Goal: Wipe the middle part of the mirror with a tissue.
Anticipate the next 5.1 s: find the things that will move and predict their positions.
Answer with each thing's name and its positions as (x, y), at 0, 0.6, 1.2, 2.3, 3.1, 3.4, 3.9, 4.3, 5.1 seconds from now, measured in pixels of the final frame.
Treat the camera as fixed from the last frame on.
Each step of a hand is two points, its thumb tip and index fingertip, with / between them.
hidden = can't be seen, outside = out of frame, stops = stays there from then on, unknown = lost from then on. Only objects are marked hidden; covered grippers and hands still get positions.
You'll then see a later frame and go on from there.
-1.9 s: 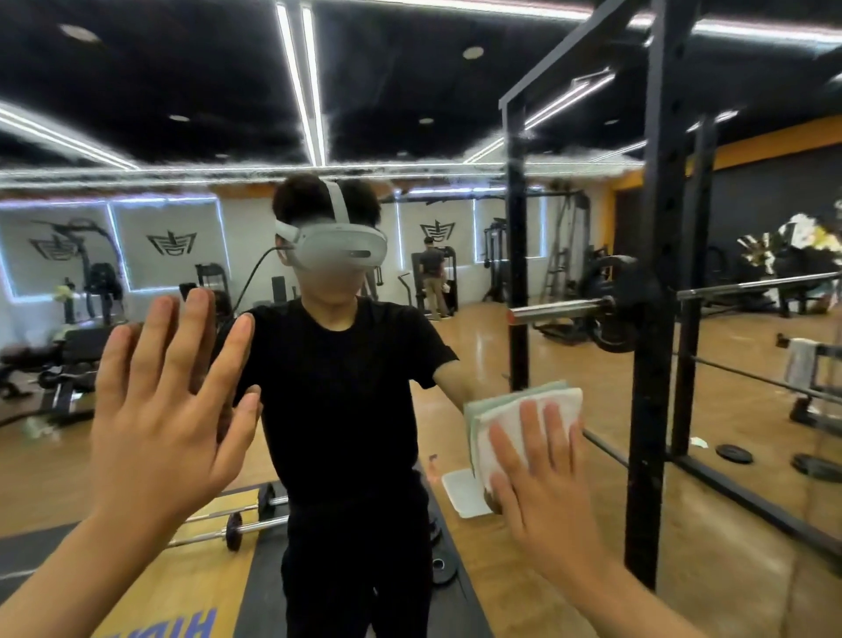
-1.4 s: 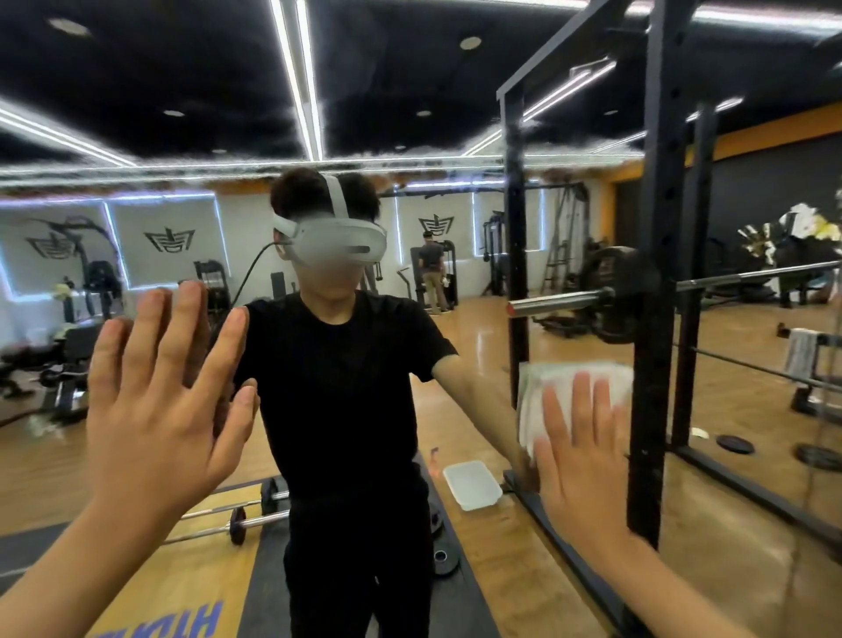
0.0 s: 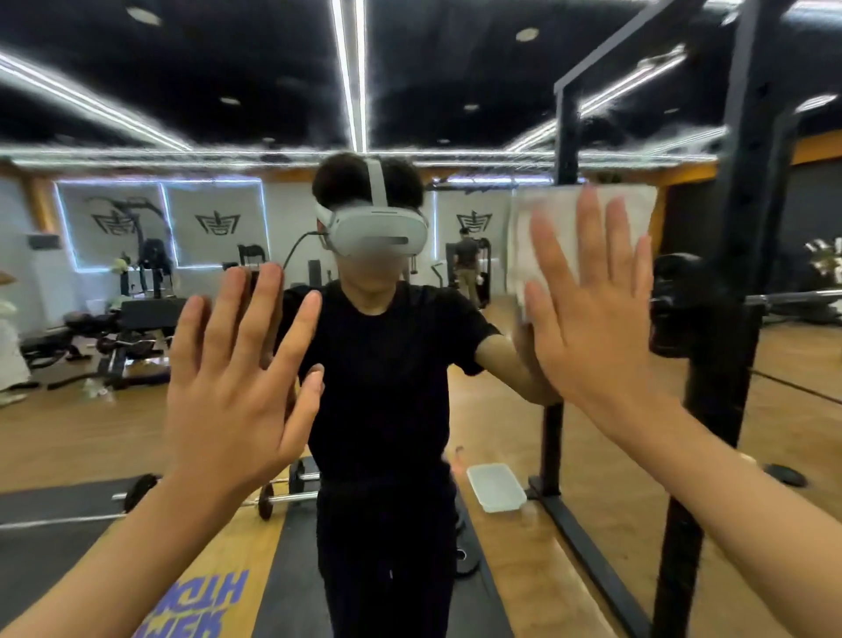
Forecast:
folded white tissue: (583, 250) (676, 387) (579, 380) outside outside (611, 214) outside (639, 190) (612, 412)
left hand: (312, 357)/(300, 284) (306, 360)/(295, 287) (302, 360)/(300, 289) (535, 347)/(533, 279) (536, 352)/(528, 281) (537, 353)/(527, 282) (537, 352)/(529, 282) (540, 354)/(532, 283) (532, 349)/(523, 286)
right hand: (540, 273)/(552, 205) (637, 402)/(668, 347) (549, 414)/(556, 354) (822, 261)/outside (805, 233)/outside (573, 261)/(581, 189) (811, 189)/outside (617, 241)/(607, 177) (599, 451)/(582, 399)

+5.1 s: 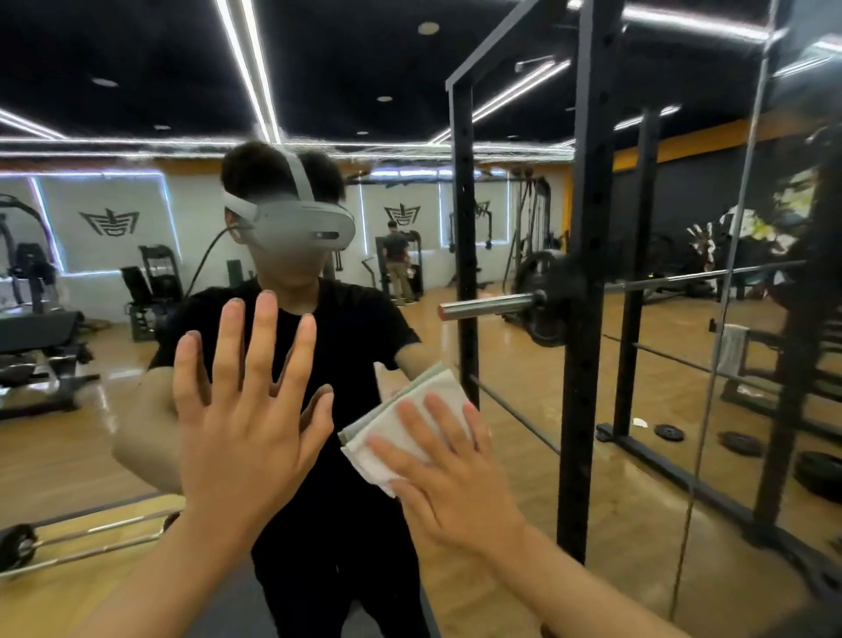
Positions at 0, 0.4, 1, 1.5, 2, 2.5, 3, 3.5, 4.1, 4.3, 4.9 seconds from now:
folded white tissue: (409, 431) (487, 334) (500, 379) (585, 300) (624, 260) (636, 272) (583, 250) (532, 215) (613, 232) (432, 254) (638, 263)
left hand: (313, 379)/(290, 315) (314, 380)/(292, 313) (320, 382)/(298, 312) (323, 383)/(300, 311) (318, 383)/(289, 307) (321, 384)/(296, 309) (320, 383)/(292, 311) (320, 379)/(293, 311) (316, 380)/(292, 311) (315, 382)/(286, 313) (330, 388)/(281, 321)
right hand: (399, 472)/(377, 422) (452, 358)/(462, 302) (476, 422)/(472, 368) (540, 319)/(566, 264) (587, 277)/(601, 225) (600, 294)/(617, 243) (539, 275)/(557, 219) (494, 237)/(510, 176) (580, 247)/(609, 202) (389, 284)/(402, 218) (609, 291)/(614, 239)

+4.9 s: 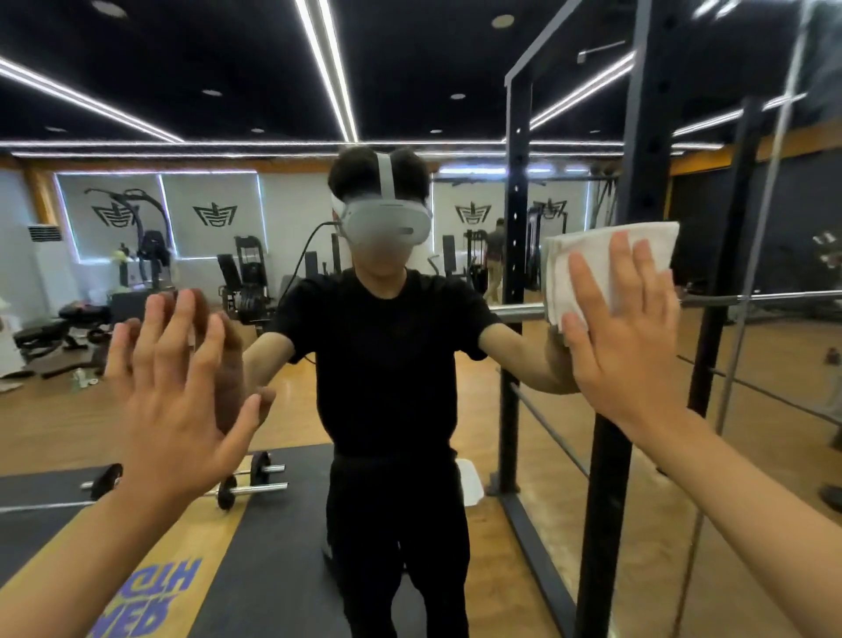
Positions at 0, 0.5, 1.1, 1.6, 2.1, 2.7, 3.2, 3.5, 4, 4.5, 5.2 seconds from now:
folded white tissue: (610, 279) (598, 229) (522, 177) (683, 345) (721, 274) (741, 192) (734, 234) (655, 491) (675, 440) (605, 377) (525, 495)
left hand: (254, 382)/(213, 314) (464, 354)/(460, 284) (467, 350)/(455, 286) (463, 353)/(453, 288) (467, 353)/(472, 298) stops
right hand: (576, 308)/(586, 250) (552, 250)/(567, 187) (486, 202)/(498, 131) (642, 357)/(675, 308) (678, 294)/(709, 246) (697, 221)/(737, 166) (697, 244)/(728, 193) (626, 501)/(637, 461) (642, 452)/(663, 415) (563, 394)/(584, 345) (515, 523)/(493, 478)

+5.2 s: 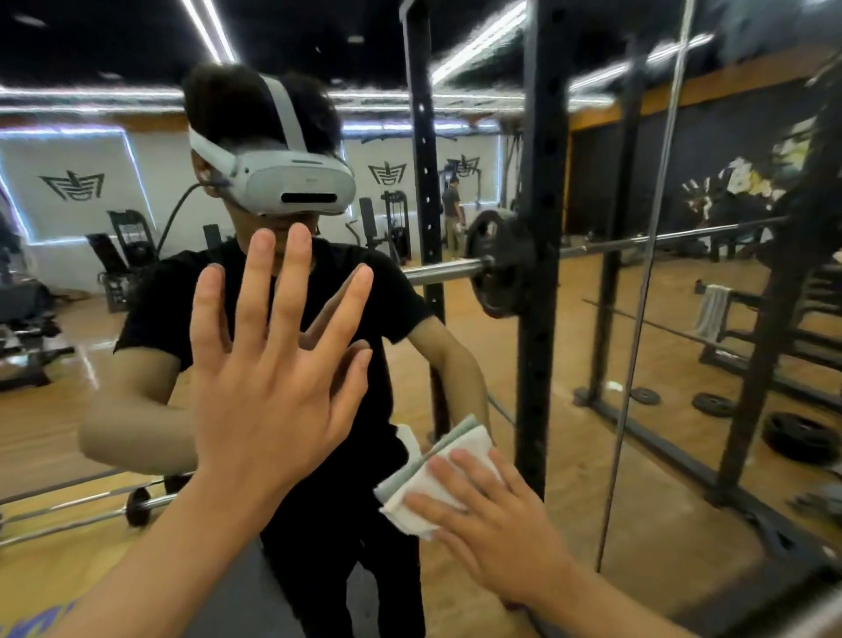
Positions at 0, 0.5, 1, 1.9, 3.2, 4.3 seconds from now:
folded white tissue: (442, 483) (434, 436) (537, 369) (600, 294) (510, 524) (581, 579)
left hand: (351, 338)/(343, 260) (345, 338)/(336, 258) (346, 335)/(338, 259) (348, 333)/(339, 256) (408, 559)/(434, 488) (399, 549)/(429, 483)
right hand: (434, 516)/(405, 471) (406, 471)/(398, 414) (496, 393)/(517, 335) (564, 317)/(591, 263) (479, 528)/(517, 491) (572, 566)/(607, 563)

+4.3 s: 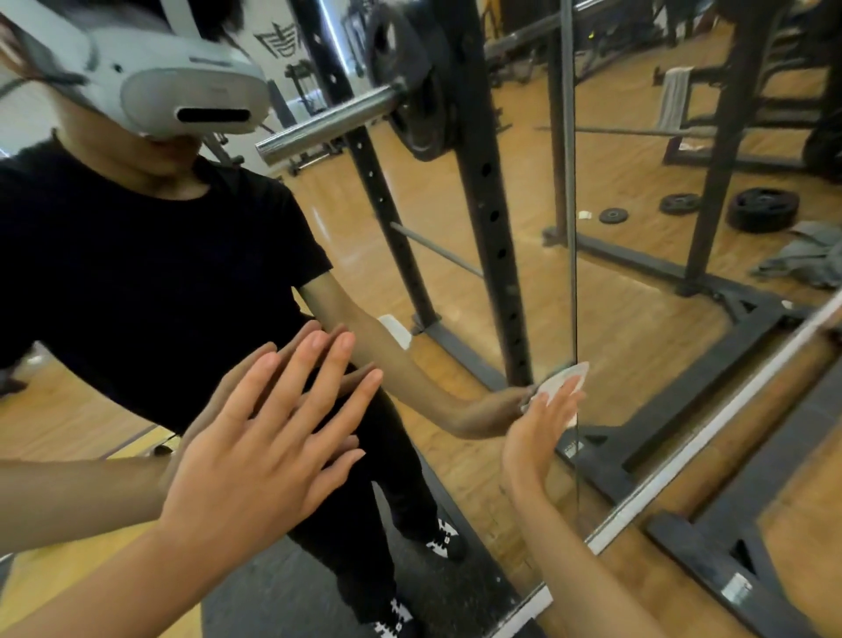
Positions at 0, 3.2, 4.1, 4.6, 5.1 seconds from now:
folded white tissue: (559, 393) (511, 279) (504, 478) (430, 481) (426, 499)
left hand: (342, 429)/(349, 350) (358, 425)/(372, 347) (350, 427)/(356, 348) (353, 437)/(363, 354) (237, 540)/(253, 439)
right hand: (548, 385)/(584, 370) (488, 301)/(513, 255) (504, 464)/(522, 453) (411, 487)/(447, 455) (402, 504)/(451, 465)

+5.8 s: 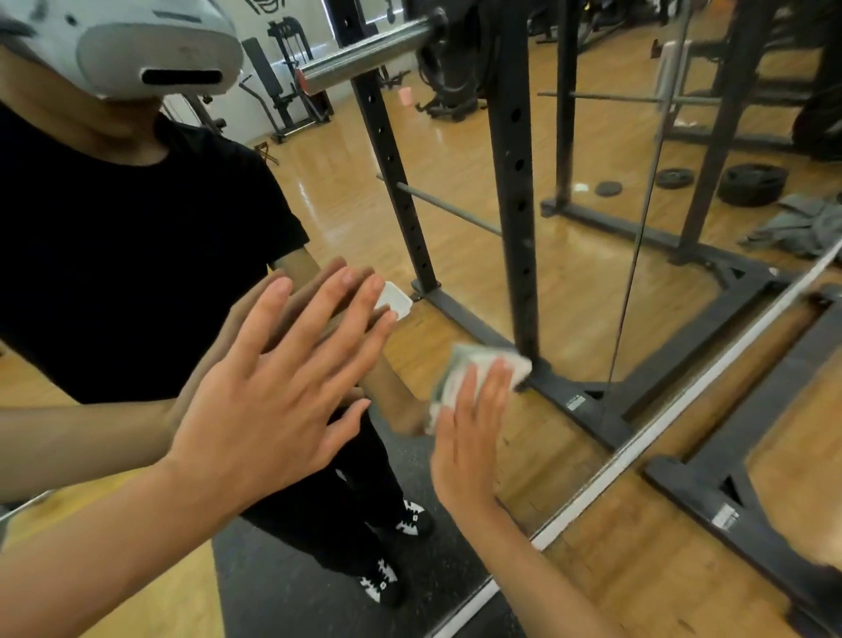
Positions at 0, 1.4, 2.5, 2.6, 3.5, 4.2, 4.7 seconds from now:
folded white tissue: (482, 381) (521, 244) (527, 239) (495, 235) (484, 388) (478, 256) (552, 295)
right hand: (457, 404)/(480, 361) (493, 266)/(526, 211) (491, 259)/(527, 204) (451, 267)/(484, 200) (455, 415)/(470, 368) (439, 281)/(471, 222) (543, 284)/(583, 259)

